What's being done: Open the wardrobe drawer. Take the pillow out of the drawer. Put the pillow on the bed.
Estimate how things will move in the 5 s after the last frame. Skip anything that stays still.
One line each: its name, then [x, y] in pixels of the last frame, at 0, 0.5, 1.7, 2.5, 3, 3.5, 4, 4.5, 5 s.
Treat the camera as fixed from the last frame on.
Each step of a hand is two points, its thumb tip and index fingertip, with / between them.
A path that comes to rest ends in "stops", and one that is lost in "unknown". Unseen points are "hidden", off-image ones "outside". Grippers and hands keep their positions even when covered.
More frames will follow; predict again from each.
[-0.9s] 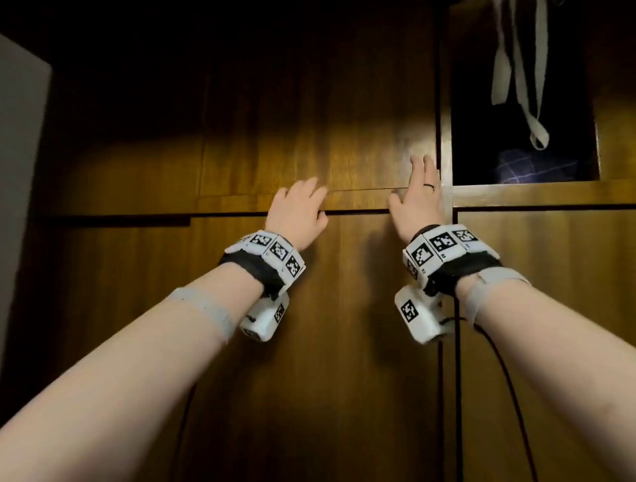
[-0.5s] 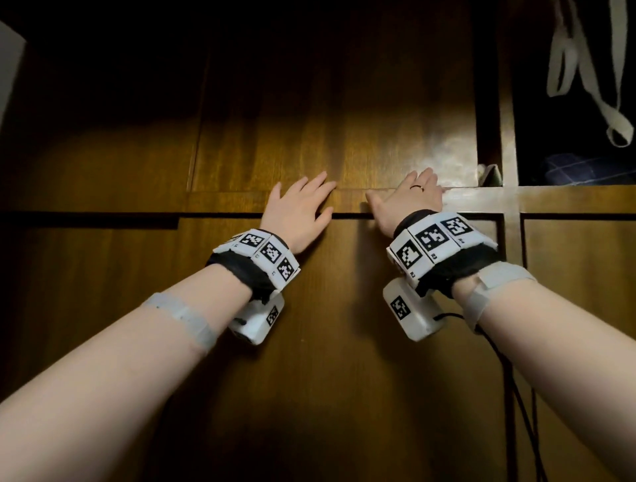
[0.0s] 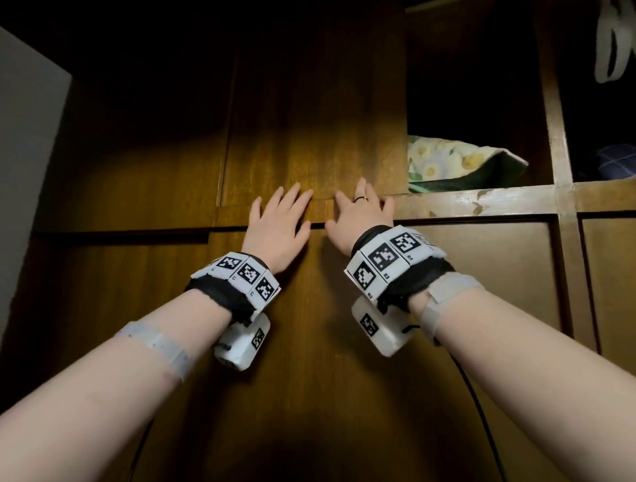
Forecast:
brown wooden sliding door: [316, 114] [287, 117] [248, 114] stops
yellow floral pillow: [457, 164] [457, 164] [394, 178] [486, 138] outside [441, 315] [190, 435] outside [44, 449]
left hand: [310, 217]/[309, 185] [289, 210]/[278, 185] [282, 222]/[274, 183] [333, 211]/[319, 180] [399, 381]/[367, 321] outside [190, 307]/[124, 292] [115, 318]/[108, 301] [116, 333]/[124, 307]
right hand: [328, 216]/[336, 183] [327, 202]/[330, 174] [396, 181]/[396, 181] [384, 205]/[387, 216] [456, 318]/[503, 373] [432, 221]/[546, 218] [339, 284]/[338, 292] [253, 239]/[274, 180] [232, 227]/[243, 189]

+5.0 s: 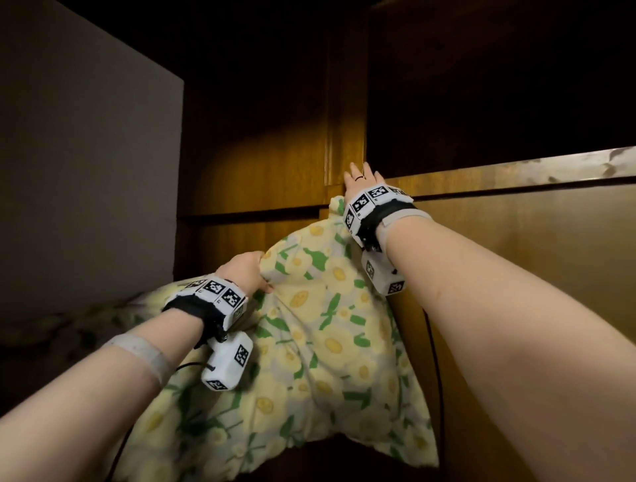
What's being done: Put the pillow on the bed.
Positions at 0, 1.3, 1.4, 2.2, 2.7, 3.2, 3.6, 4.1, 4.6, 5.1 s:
brown wooden sliding door: [348, 101] [464, 79] [475, 85] [515, 77] hidden hidden hidden hidden hidden hidden
yellow floral pillow: [283, 358] [426, 398] [449, 412] [473, 441] outside hidden hidden hidden hidden hidden
left hand: [271, 291]/[271, 272] [409, 297]/[393, 266] [428, 304]/[410, 271] [449, 330]/[427, 293] outside unknown
right hand: [342, 204]/[347, 169] [558, 161]/[586, 126] [581, 160]/[608, 127] outside [504, 451]/[511, 451] unknown

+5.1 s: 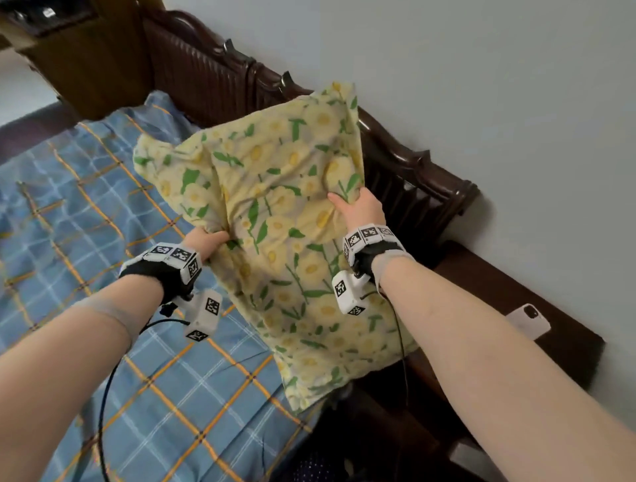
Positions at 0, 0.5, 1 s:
yellow floral pillow: [288, 238] [291, 252] [293, 251]
left hand: [232, 233]/[222, 236] [247, 252]/[235, 248] [265, 253]/[250, 266]
right hand: [328, 191]/[347, 197] [334, 240]/[353, 223] [343, 232]/[350, 237]

